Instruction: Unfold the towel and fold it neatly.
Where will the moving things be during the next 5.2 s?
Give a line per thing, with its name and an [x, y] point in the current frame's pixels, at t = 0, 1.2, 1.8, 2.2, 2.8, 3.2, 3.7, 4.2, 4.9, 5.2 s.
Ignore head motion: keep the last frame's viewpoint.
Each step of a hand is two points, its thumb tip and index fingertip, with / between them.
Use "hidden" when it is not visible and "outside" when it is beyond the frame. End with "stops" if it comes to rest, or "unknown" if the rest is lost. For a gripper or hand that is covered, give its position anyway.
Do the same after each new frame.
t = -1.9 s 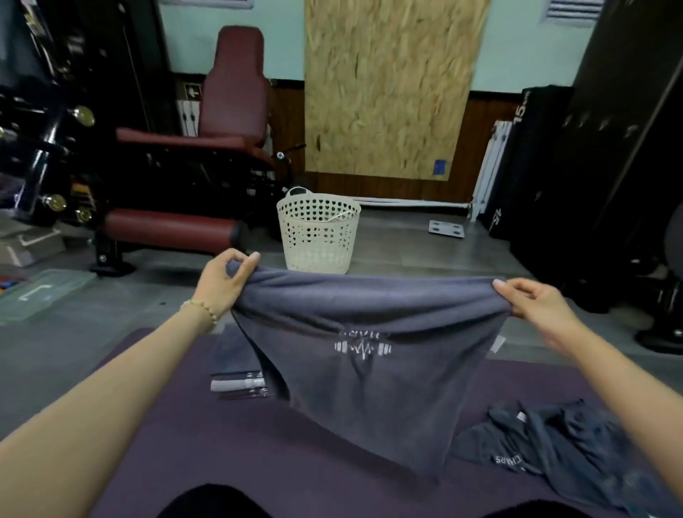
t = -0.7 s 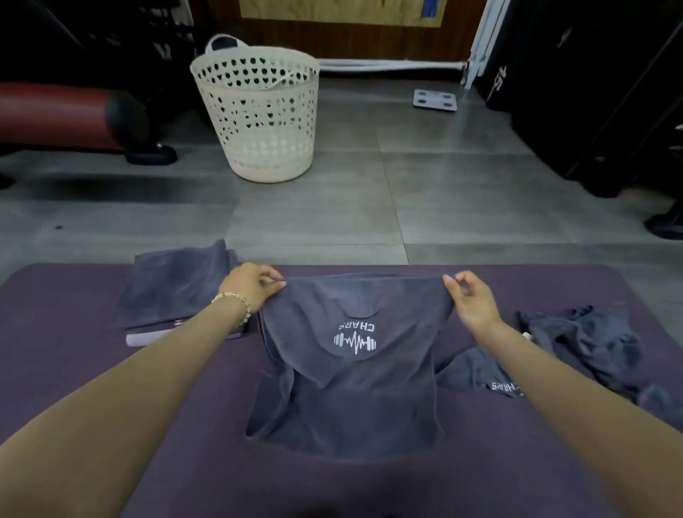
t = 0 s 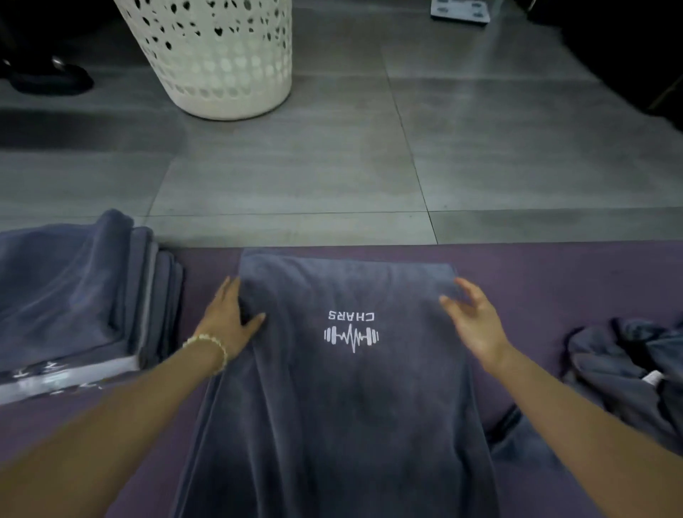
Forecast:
gray towel with white logo: [341, 390] [336, 440] [339, 423] [340, 345] [330, 378] [328, 420] [324, 433] [323, 424] [328, 409] [328, 404]
left hand: [265, 317]/[239, 280] [155, 503]/outside [182, 451]/[189, 460] [212, 366]/[187, 361] [203, 387]/[205, 404] [180, 456]/[173, 449] [176, 464]/[168, 489] [204, 379]/[198, 385] [189, 322]/[196, 331] [203, 333]/[198, 344]
right hand: [442, 295]/[453, 276] outside [479, 470]/[477, 462] [461, 371]/[476, 381] [473, 392]/[472, 411] [478, 505]/outside [495, 492]/outside [434, 384]/[446, 367] [462, 335]/[467, 346] [443, 341]/[453, 356]

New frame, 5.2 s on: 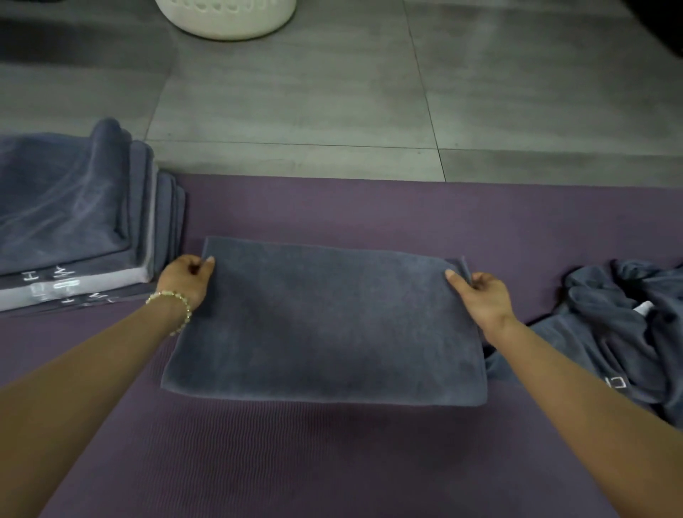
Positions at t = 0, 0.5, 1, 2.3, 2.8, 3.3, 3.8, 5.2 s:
gray towel with white logo: [331, 326] [331, 319] [332, 317] [398, 320] [395, 320] [362, 244] [209, 228] [58, 193]
left hand: [208, 254]/[203, 266] [220, 275]/[200, 276] [218, 332]/[218, 326] [394, 344]/[358, 288] [404, 257]/[381, 278] [370, 135]/[371, 177] unknown
right hand: [446, 272]/[453, 287] [455, 282]/[471, 285] [384, 343]/[391, 302] [457, 319]/[460, 326] [453, 320]/[466, 321] [431, 268]/[369, 292] unknown

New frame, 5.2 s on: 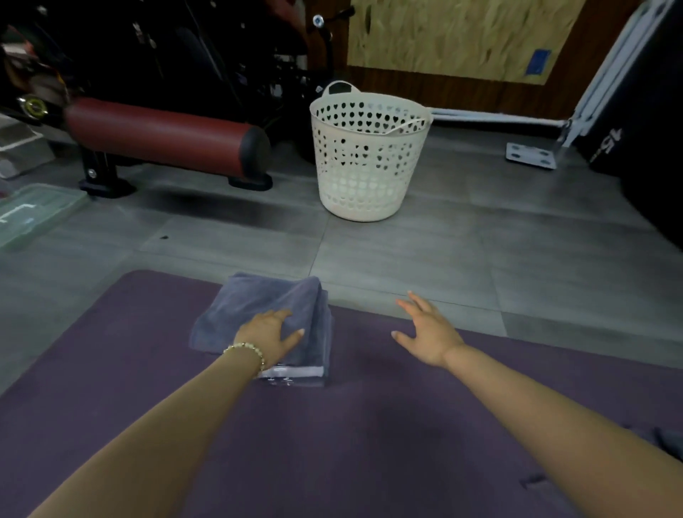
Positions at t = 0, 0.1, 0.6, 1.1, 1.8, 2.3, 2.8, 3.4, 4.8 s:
gray towel with white logo: [651, 443] [651, 443] [651, 443] outside [674, 478] outside hidden hidden outside
left hand: [302, 329]/[290, 308] [341, 330]/[328, 306] [494, 414]/[476, 389] [547, 488]/[526, 471] [514, 395]/[518, 404] [647, 393]/[660, 416] outside [346, 162]/[207, 265] [345, 362]/[334, 366]
right hand: [390, 330]/[397, 295] [431, 335]/[438, 299] [628, 482]/[637, 451] [590, 496]/[606, 493] outside [660, 429]/[626, 435] outside unknown

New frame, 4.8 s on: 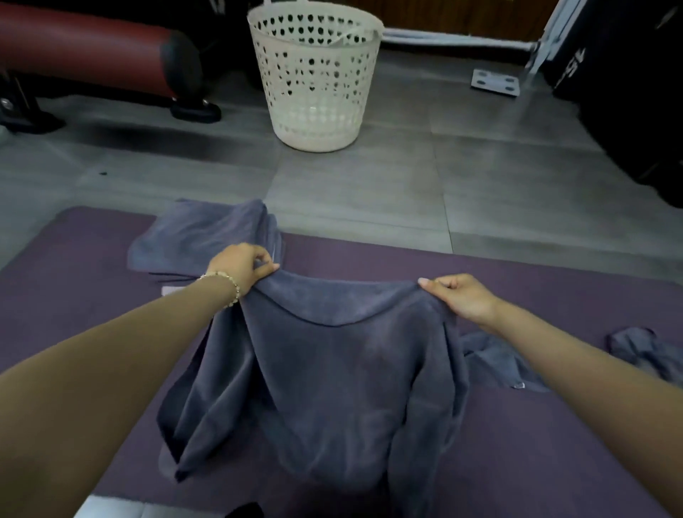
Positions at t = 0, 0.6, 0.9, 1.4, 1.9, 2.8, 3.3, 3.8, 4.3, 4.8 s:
gray towel with white logo: [331, 379] [366, 370] [374, 369] [395, 355] [395, 355] [395, 355] [416, 367] [518, 354] [457, 359] [525, 386]
crumpled gray towel: [630, 358] [630, 358] [630, 358] [630, 358] [583, 372] [622, 354] stops
left hand: [275, 264]/[266, 270] [432, 329]/[430, 321] [450, 345]/[427, 355] [470, 351]/[457, 350] [507, 375]/[486, 368] [483, 354]/[470, 338] [487, 333]/[479, 341] [513, 260]/[522, 265] [531, 389]/[530, 372] [604, 375]/[575, 371]
right hand: [416, 283]/[429, 305] [438, 356]/[435, 359] [469, 346]/[461, 338] [488, 362]/[497, 342] [523, 369]/[552, 390] [536, 355]/[547, 343] [472, 357]/[458, 360] [590, 349]/[561, 352] [563, 407]/[575, 406] [627, 399]/[600, 394]

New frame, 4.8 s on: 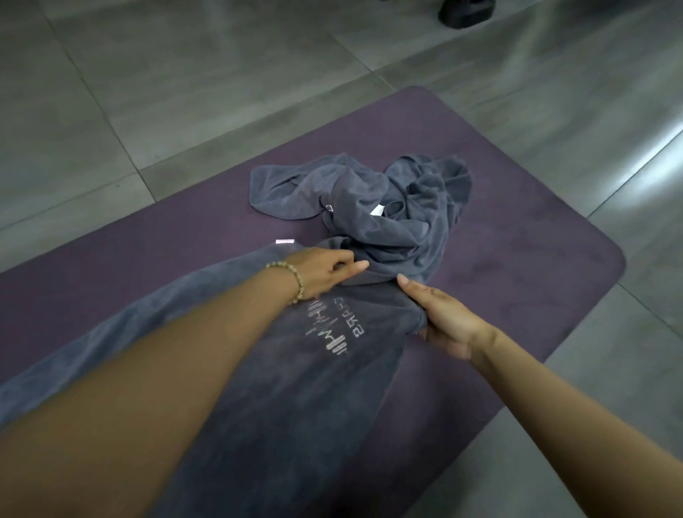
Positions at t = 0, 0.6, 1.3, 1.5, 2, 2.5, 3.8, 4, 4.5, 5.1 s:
gray towel with white logo: [261, 379] [301, 367] [250, 386] [232, 397] [172, 450] [132, 471] outside outside outside outside
left hand: [366, 262]/[340, 278] [360, 222]/[347, 206] [389, 382]/[375, 329] [382, 384]/[369, 332] [155, 483]/[164, 411] outside outside outside outside outside
right hand: [396, 278]/[375, 286] [426, 313]/[425, 330] [465, 350]/[479, 363] [444, 350]/[462, 337] [243, 404]/[243, 345] outside outside outside outside outside

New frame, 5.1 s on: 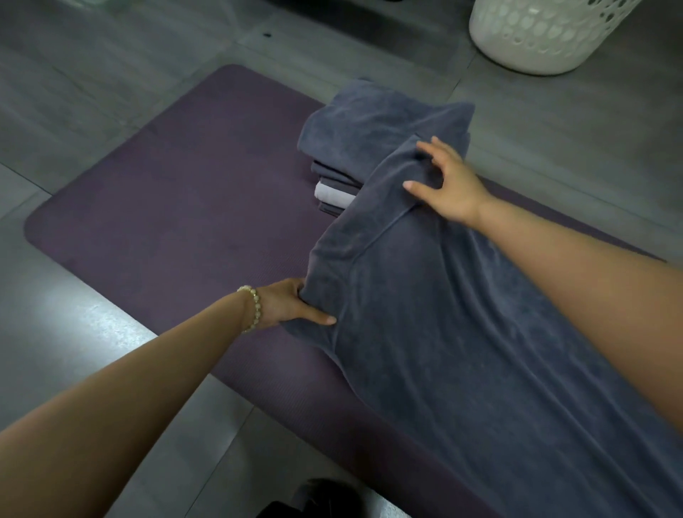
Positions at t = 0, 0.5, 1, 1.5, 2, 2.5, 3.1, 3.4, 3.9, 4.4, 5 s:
gray towel with white logo: [491, 358] [654, 461] outside outside outside outside outside outside outside [649, 449] [601, 441]
left hand: [334, 325]/[337, 304] [546, 363]/[516, 315] outside outside outside outside outside outside outside/[680, 384] [625, 379]/[612, 386] [610, 388]/[588, 382]
right hand: [404, 185]/[418, 144] [600, 377]/[607, 350] outside outside outside outside outside outside outside outside outside

